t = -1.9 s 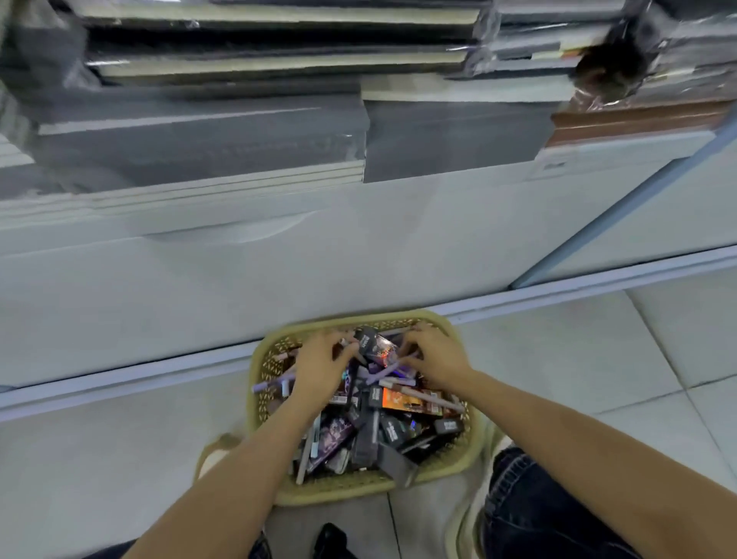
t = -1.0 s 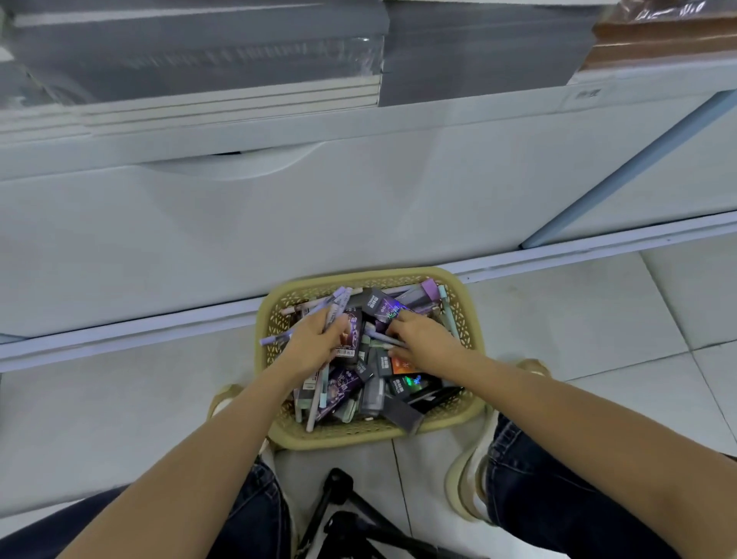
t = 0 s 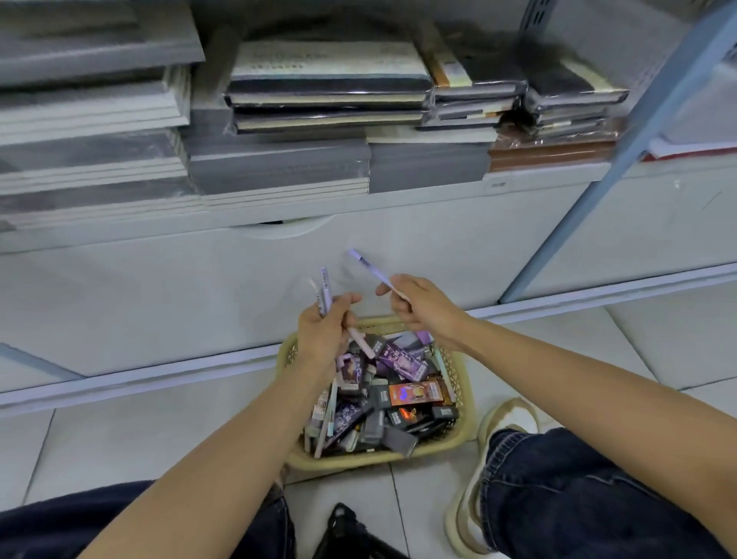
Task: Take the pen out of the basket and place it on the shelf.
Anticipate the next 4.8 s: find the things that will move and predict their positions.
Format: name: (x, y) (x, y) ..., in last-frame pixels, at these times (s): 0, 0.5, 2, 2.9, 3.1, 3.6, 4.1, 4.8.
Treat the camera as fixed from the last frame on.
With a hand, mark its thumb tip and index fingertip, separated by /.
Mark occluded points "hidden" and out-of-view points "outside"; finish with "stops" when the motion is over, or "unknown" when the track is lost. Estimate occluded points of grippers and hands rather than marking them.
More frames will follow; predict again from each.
lavender-blue pen: (378, 274) (370, 254) outside outside outside stops
pale pink pen: (351, 332) (336, 269) outside outside outside outside outside hidden
lilac pen: (327, 294) (327, 226) outside outside outside outside outside outside
gray pen: (320, 303) (315, 240) outside outside outside outside outside outside
left hand: (349, 297)/(361, 300) (363, 231)/(370, 242) outside outside outside outside outside outside
right hand: (393, 276)/(378, 295) (367, 265)/(363, 278) outside outside outside outside outside outside

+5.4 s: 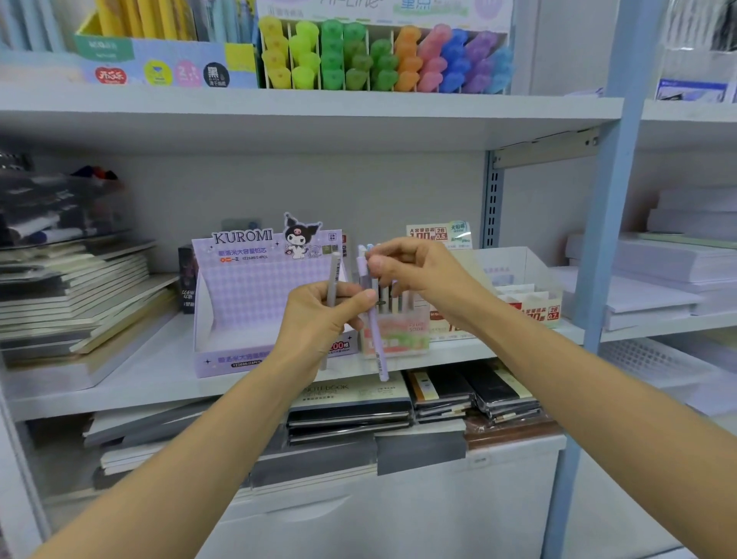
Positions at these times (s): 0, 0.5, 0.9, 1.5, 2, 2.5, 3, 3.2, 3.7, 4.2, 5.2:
lilac pen: (373, 313) (374, 308) (388, 242) (380, 267) (370, 281) (368, 278) (366, 273) (366, 273) (366, 273) (366, 273) hidden
gray pen: (329, 305) (333, 316) (316, 316) (306, 318) (319, 321) (331, 330) (351, 295) (363, 314) (399, 262) (387, 271) hidden
left hand: (373, 292)/(365, 299) (374, 304)/(371, 303) (327, 295)/(346, 290) (314, 292)/(332, 287) (330, 296)/(331, 305) (351, 311)/(351, 315) (341, 282)/(343, 283) (368, 291)/(354, 302) (379, 321)/(370, 287) (363, 348)/(374, 297) outside
right hand: (372, 264)/(366, 260) (383, 264)/(374, 254) (411, 212)/(404, 199) (388, 245)/(381, 236) (375, 259)/(371, 249) (344, 275)/(343, 273) (384, 318)/(383, 328) (392, 266)/(382, 267) (420, 214)/(411, 207) (395, 239)/(389, 241) (378, 522)/(376, 528)

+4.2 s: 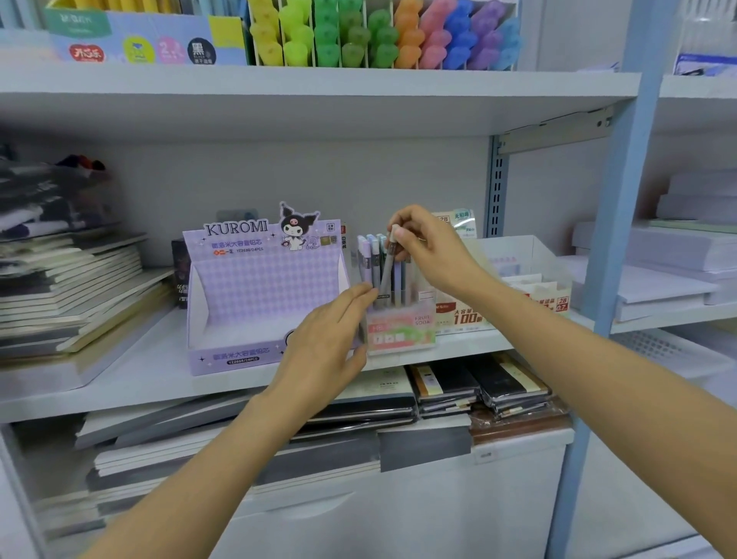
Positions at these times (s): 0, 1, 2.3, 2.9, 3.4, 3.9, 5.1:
left hand: (364, 344)/(375, 290) outside outside outside outside outside outside
right hand: (397, 229)/(391, 231) (381, 521)/(380, 526) outside outside outside outside outside

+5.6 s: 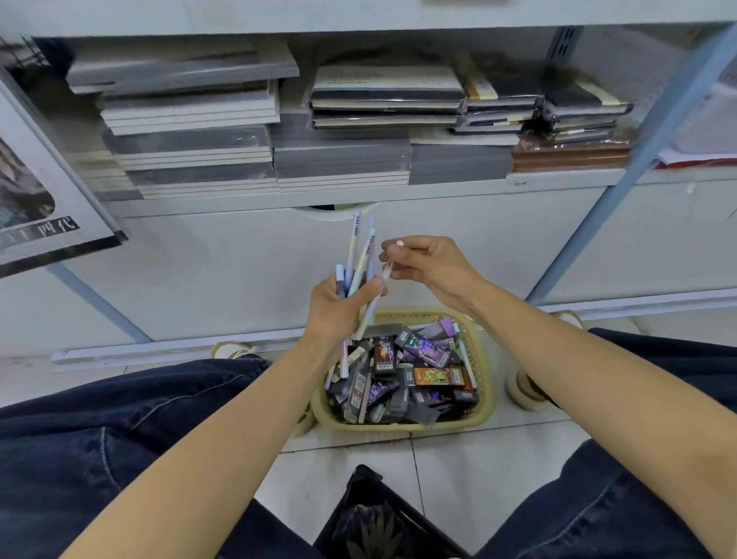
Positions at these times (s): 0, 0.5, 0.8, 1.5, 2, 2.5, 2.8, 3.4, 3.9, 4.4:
pink gradient pen: (378, 290) (405, 161) outside outside outside outside outside stops
blue-purple gradient pen: (371, 271) (390, 105) hidden hidden hidden hidden hidden hidden hidden outside
purple-yellow gradient pen: (351, 254) (362, 116) outside outside outside outside outside outside outside outside
green-yellow gradient pen: (362, 265) (366, 133) outside outside outside outside outside outside outside outside
blue-purple gradient pen: (342, 320) (339, 216) (327, 3) outside outside outside outside outside outside outside
left hand: (376, 278)/(376, 286) (389, 162)/(385, 177) outside outside outside outside outside outside outside outside
right hand: (390, 252)/(384, 248) (423, 109)/(425, 100) outside outside outside outside outside outside outside outside

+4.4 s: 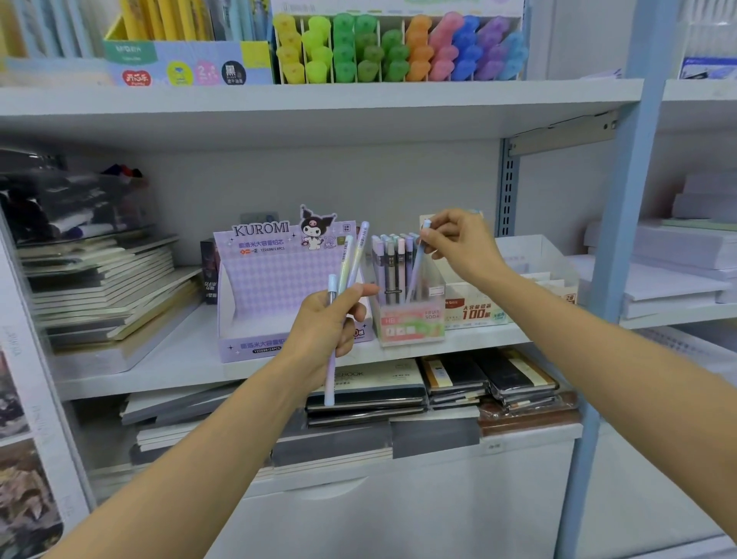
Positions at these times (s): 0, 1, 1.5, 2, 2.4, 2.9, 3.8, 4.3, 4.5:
blue-purple gradient pen: (418, 263) (410, 268) (402, 274) stops
purple-yellow gradient pen: (357, 258) (361, 258) (373, 263) (376, 304) (373, 304) (384, 298) (423, 259) (417, 269) (415, 279)
green-yellow gradient pen: (346, 269) (349, 270) (358, 274) (307, 272) (328, 271) (350, 276) (353, 265) (369, 268) (375, 270)
blue-purple gradient pen: (330, 340) (333, 340) (335, 344) (311, 338) (324, 340) (338, 341) (345, 331) (343, 335) (342, 340)
left hand: (358, 288)/(376, 293) (361, 289)/(377, 294) (369, 294)/(385, 299) (345, 281)/(344, 291) (368, 288)/(366, 289) (384, 293)/(382, 298) (362, 276)/(385, 288) (369, 290)/(362, 305) (370, 295)/(364, 309)
right hand: (423, 230)/(426, 228) (403, 228)/(414, 233) (392, 223)/(385, 224) (401, 320)/(387, 313) (386, 310)/(382, 311) (388, 252)/(380, 249) (432, 229)/(431, 223) (415, 249)/(416, 240) (408, 224)/(404, 220)

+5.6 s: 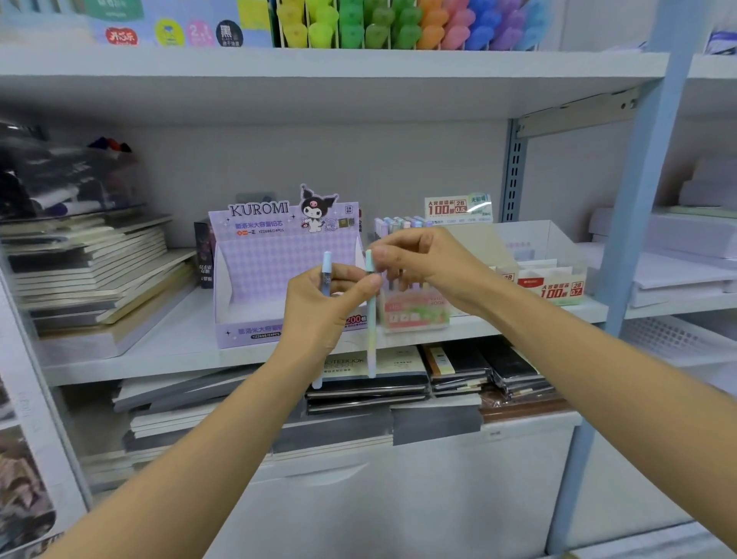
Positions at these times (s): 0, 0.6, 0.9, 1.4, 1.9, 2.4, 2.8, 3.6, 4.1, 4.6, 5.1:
green-yellow gradient pen: (371, 313) (389, 271) (411, 236) (418, 223) (396, 250) (387, 250) (387, 250) (387, 250) (387, 250) hidden hidden
blue-purple gradient pen: (322, 319) (328, 326) (335, 317) (335, 316) (339, 318) (343, 309) (405, 255) (405, 247) (395, 252) hidden hidden
left hand: (376, 277)/(367, 279) (360, 272)/(366, 277) (348, 271)/(361, 283) (345, 290)/(363, 278) (347, 292)/(350, 293) (350, 287)/(352, 285) (392, 271)/(384, 260) (398, 321)/(396, 269) (365, 363)/(372, 341) outside outside
right hand: (375, 252)/(367, 259) (404, 216)/(395, 217) (433, 189)/(427, 192) (448, 175)/(441, 179) (397, 219)/(394, 218) (399, 213)/(394, 209) (424, 218)/(412, 221) (404, 221)/(400, 219) (394, 266)/(390, 269) outside outside

